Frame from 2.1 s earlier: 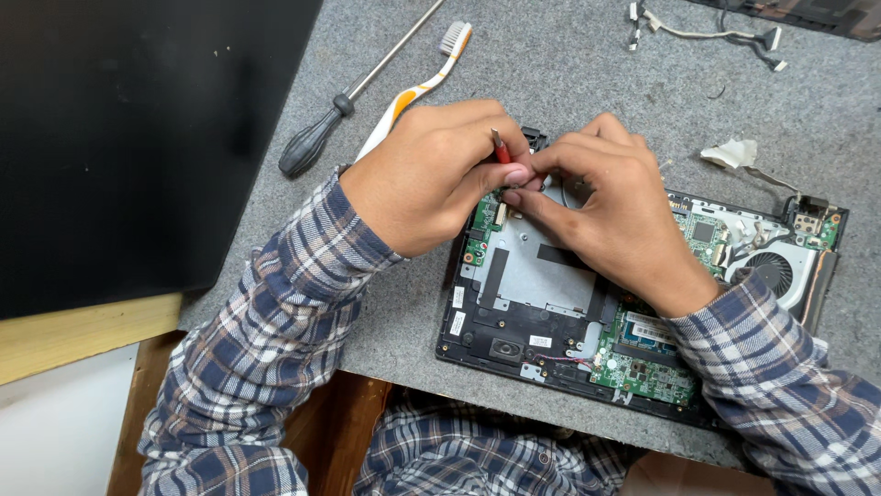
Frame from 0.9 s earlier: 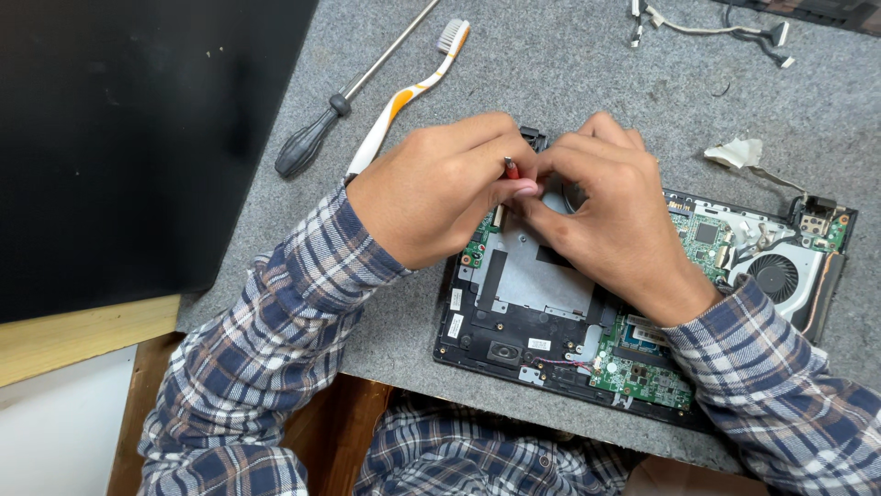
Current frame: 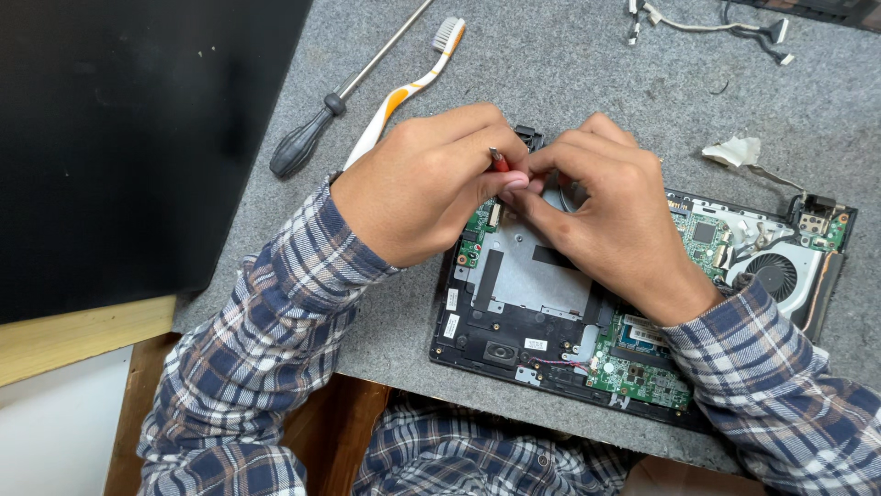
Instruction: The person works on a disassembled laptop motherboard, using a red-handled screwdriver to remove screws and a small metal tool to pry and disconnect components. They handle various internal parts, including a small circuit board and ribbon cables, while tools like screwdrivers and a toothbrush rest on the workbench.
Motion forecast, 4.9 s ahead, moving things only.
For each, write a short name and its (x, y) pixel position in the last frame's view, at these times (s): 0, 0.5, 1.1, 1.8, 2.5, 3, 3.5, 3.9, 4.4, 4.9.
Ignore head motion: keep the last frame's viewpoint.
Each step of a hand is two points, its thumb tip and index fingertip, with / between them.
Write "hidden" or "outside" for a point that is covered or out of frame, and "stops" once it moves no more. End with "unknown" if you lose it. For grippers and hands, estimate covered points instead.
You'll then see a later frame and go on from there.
small red precision screwdriver: (500, 163) (500, 160) (500, 166) (504, 168) (491, 153) (452, 156) (463, 138) (465, 140) (467, 147) (456, 135)
left hand: (519, 172)/(515, 177) (523, 173)/(520, 173) (515, 174)/(519, 183) (517, 175)/(517, 181) (508, 154)/(512, 159) (480, 165)/(482, 173) (493, 148)/(500, 149) (497, 144)/(504, 151) (497, 148)/(504, 156) (490, 144)/(490, 145)
right hand: (502, 183)/(523, 184) (502, 184)/(521, 182) (508, 189)/(523, 184) (508, 187)/(522, 183) (501, 169)/(522, 162) (520, 188)/(529, 183) (528, 181)/(528, 172) (536, 186)/(529, 175) (535, 198)/(527, 179) (535, 201)/(525, 179)

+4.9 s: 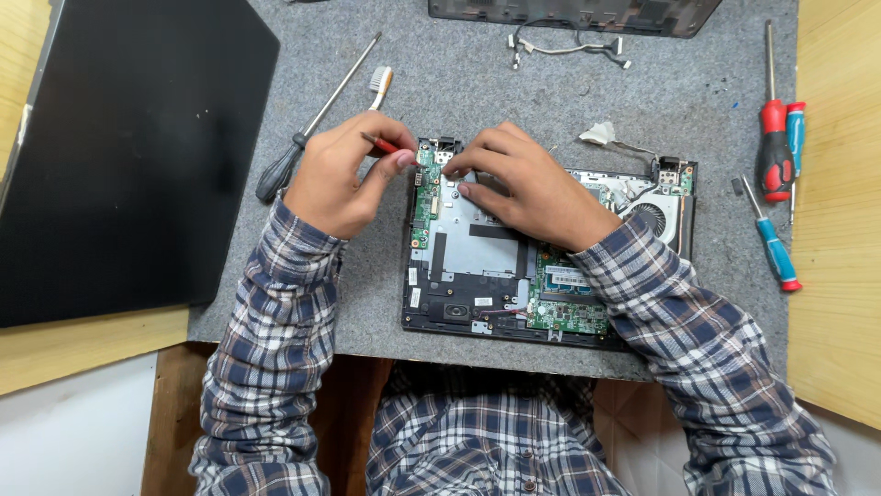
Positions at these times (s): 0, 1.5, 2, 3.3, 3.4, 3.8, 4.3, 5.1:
small red precision screwdriver: (387, 146) (404, 146) (403, 144) (408, 154) (408, 154) stops
left hand: (412, 149)/(412, 150) (427, 154)/(417, 159) (426, 149)/(416, 157) (430, 157)/(428, 161) stops

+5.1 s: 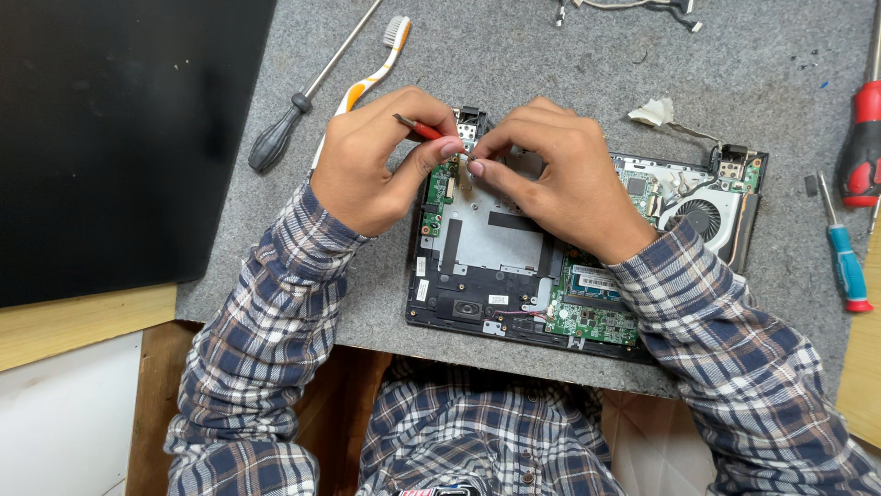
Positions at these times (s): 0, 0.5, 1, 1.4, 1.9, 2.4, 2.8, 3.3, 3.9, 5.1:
small red precision screwdriver: (428, 132) (434, 137) (427, 134) (426, 134) (432, 137) (437, 141) (409, 122) (410, 123) (406, 122) (418, 130)
left hand: (456, 136)/(447, 140) (457, 144)/(455, 133) (449, 139)/(442, 138) (442, 137)/(437, 140) (447, 141)/(447, 140) (451, 145)/(454, 146) (436, 129)/(442, 126) (436, 125)/(442, 124) (432, 125)/(439, 125) (438, 130)/(442, 134)
right hand: (468, 164)/(476, 164) (466, 167)/(476, 166) (465, 177)/(465, 155) (473, 171)/(455, 152) (473, 162)/(457, 145) (476, 146)/(464, 134) (460, 164)/(465, 147) (465, 137)/(475, 144) (462, 139)/(471, 143) (459, 147)/(465, 145)

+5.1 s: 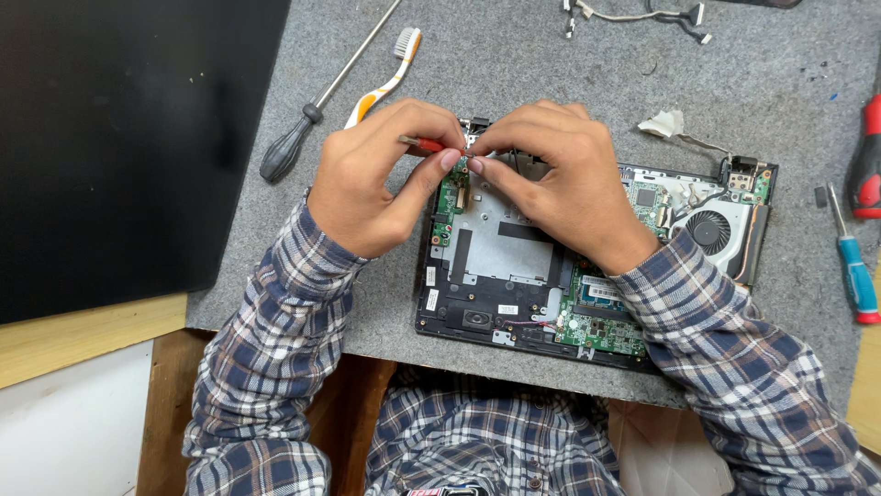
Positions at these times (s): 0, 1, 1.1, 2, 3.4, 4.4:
small red precision screwdriver: (431, 145) (443, 153) (443, 154) (444, 157) (448, 160) (451, 146)
left hand: (451, 145)/(455, 149) (458, 156)/(461, 159) (458, 155)/(461, 158) (458, 159)/(461, 160) (456, 161)/(466, 165) (468, 143)/(465, 149)

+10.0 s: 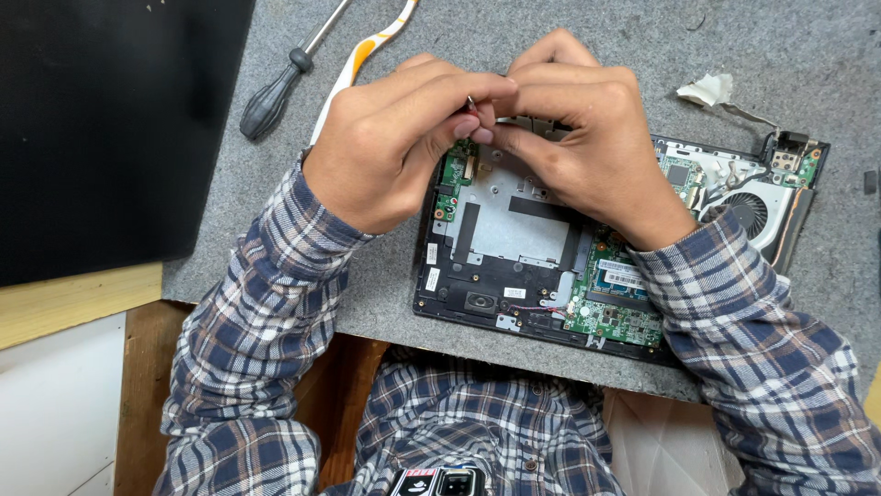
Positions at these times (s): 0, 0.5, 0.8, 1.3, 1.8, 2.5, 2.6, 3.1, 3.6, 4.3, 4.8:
small red precision screwdriver: (474, 110) (484, 105) (495, 91) (491, 101) (495, 97) (475, 108) (472, 106) (463, 105) (466, 107) (455, 105) (464, 113)
left hand: (472, 110)/(506, 91) (486, 107)/(511, 20) (491, 93)/(505, 87) (500, 93)/(534, 84) (486, 94)/(521, 86) (496, 97)/(494, 104) (492, 100)/(491, 111) (481, 99)/(466, 102) (493, 103)/(452, 117) (470, 101)/(450, 114) (488, 105)/(460, 119)
right hand: (467, 123)/(479, 126) (482, 112)/(516, 134) (470, 120)/(484, 106) (470, 115)/(489, 125) (471, 114)/(493, 118) (468, 119)/(473, 110) (471, 121)/(470, 123) (476, 115)/(464, 107) (477, 116)/(472, 115) (482, 117)/(473, 111) (473, 125)/(486, 124)

